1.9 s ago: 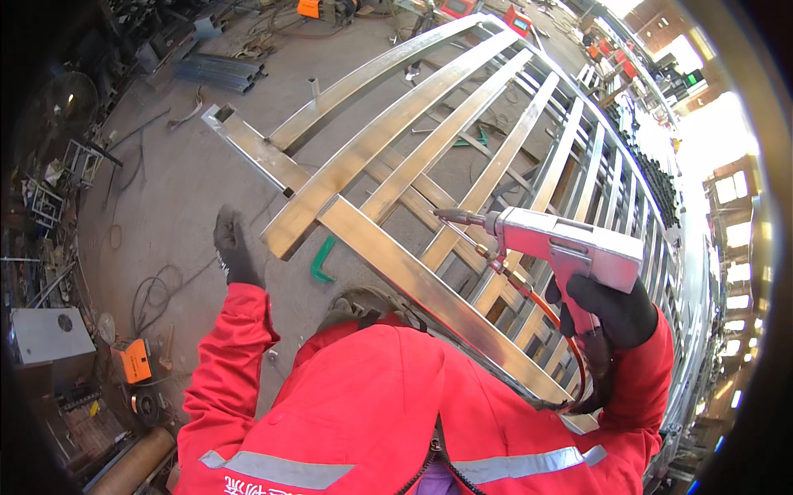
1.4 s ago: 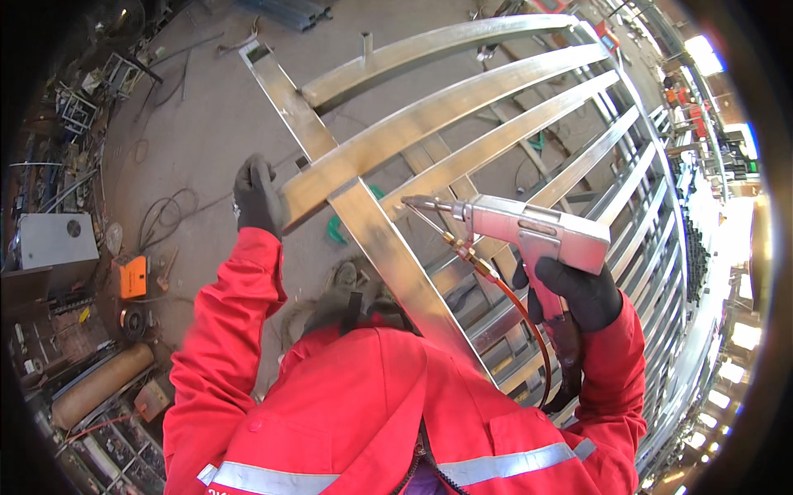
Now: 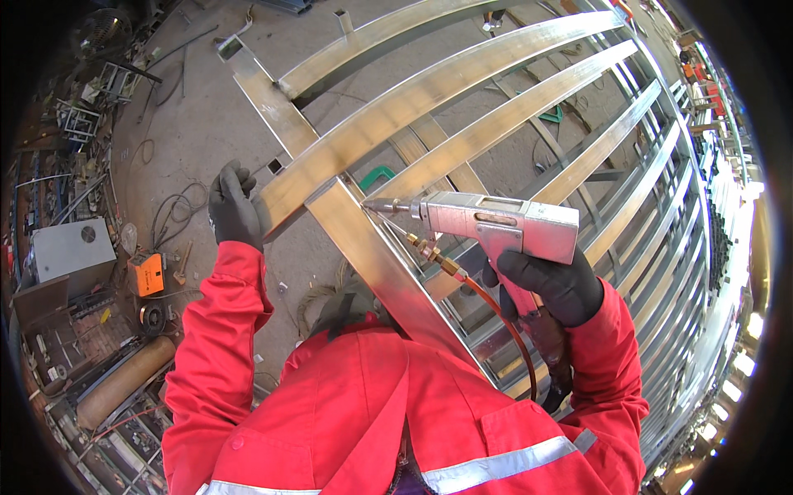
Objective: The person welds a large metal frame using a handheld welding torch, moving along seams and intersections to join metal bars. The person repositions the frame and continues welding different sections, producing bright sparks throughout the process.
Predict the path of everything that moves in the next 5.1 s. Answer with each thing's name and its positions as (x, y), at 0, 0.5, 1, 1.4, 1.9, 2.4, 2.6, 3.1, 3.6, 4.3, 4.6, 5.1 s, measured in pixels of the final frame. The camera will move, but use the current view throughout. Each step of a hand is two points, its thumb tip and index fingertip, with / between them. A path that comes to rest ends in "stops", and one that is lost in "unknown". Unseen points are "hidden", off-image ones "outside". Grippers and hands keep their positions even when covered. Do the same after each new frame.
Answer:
right hand: (507, 261)/(491, 227) (508, 260)/(489, 229) (509, 262)/(490, 230) (509, 263)/(489, 229) (510, 267)/(491, 233) (510, 268)/(491, 233) (512, 269)/(492, 234) (510, 270)/(492, 235) (514, 277)/(497, 248) stops

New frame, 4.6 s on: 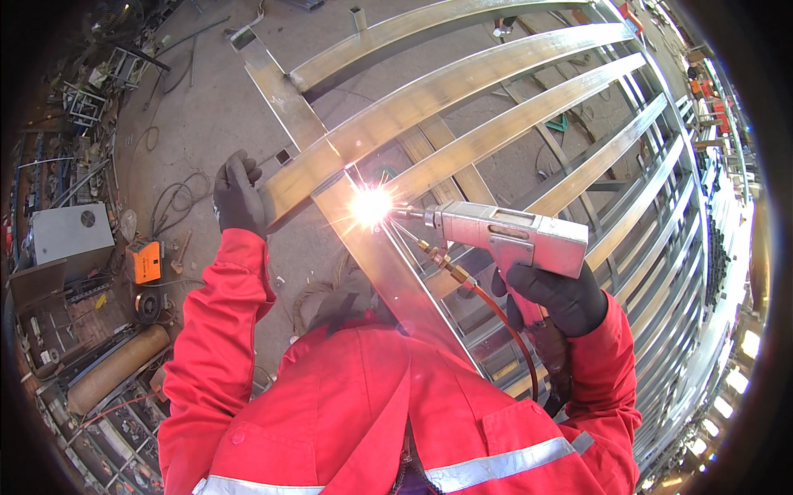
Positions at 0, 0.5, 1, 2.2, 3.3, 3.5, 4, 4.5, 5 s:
right hand: (517, 281)/(500, 245) (516, 283)/(502, 247) (519, 284)/(502, 244) (520, 289)/(504, 246) stops

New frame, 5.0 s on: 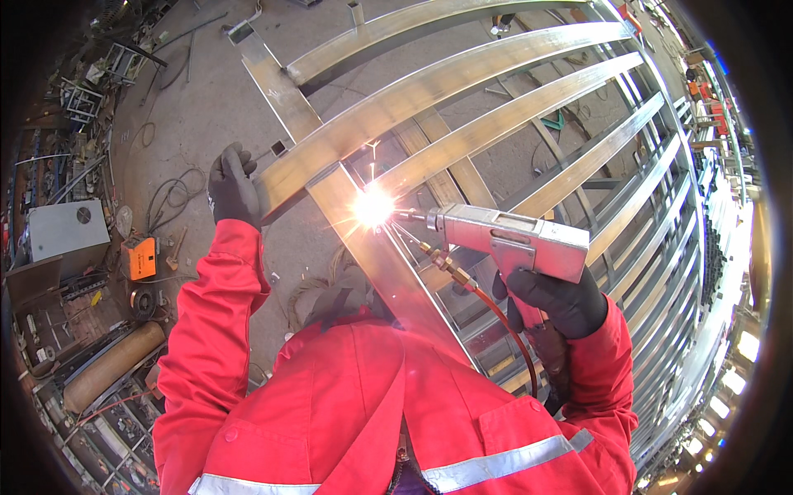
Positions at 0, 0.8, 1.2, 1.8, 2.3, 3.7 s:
silver handheld welding torch: (512, 243) (512, 246) (546, 256) (542, 317) stops
right hand: (518, 286)/(502, 250) (519, 293)/(504, 257) (548, 296)/(534, 259) (543, 351)/(534, 313) stops

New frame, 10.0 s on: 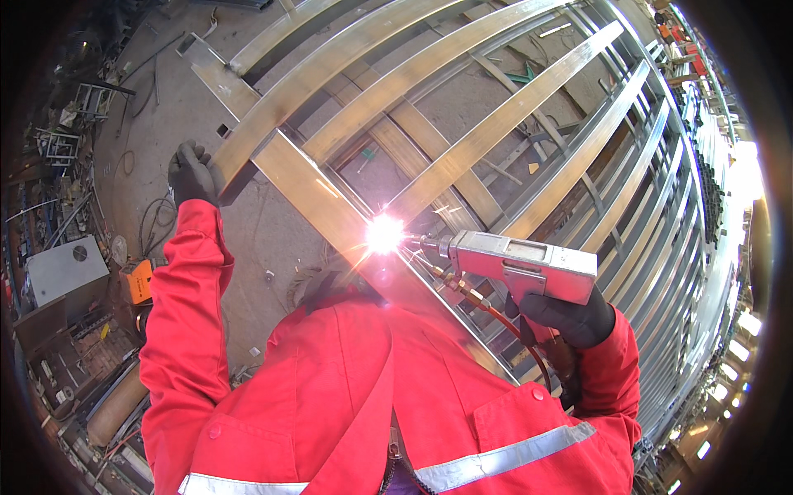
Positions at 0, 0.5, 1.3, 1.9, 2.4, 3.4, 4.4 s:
silver handheld welding torch: (524, 267) (526, 269) (527, 272) (528, 273) (530, 274) (551, 467) (561, 346)
left hand: (181, 144)/(192, 141) (182, 143)/(193, 141) (182, 142)/(192, 140) (183, 143)/(192, 141) (183, 142)/(192, 142) (210, 108)/(210, 111) (191, 129)/(186, 136)
right hand: (528, 309)/(511, 267) (529, 310)/(512, 270) (529, 313)/(513, 269) (530, 312)/(514, 271) (536, 313)/(519, 272) (533, 487)/(551, 454) (562, 374)/(555, 343)

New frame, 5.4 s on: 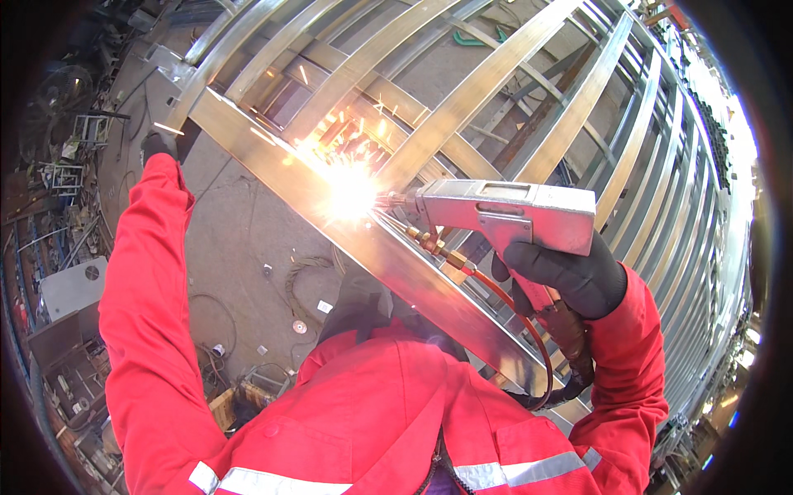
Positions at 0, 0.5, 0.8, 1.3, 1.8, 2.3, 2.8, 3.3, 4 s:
right hand: (518, 258)/(504, 235) (518, 257)/(502, 229) (516, 256)/(499, 220) unknown

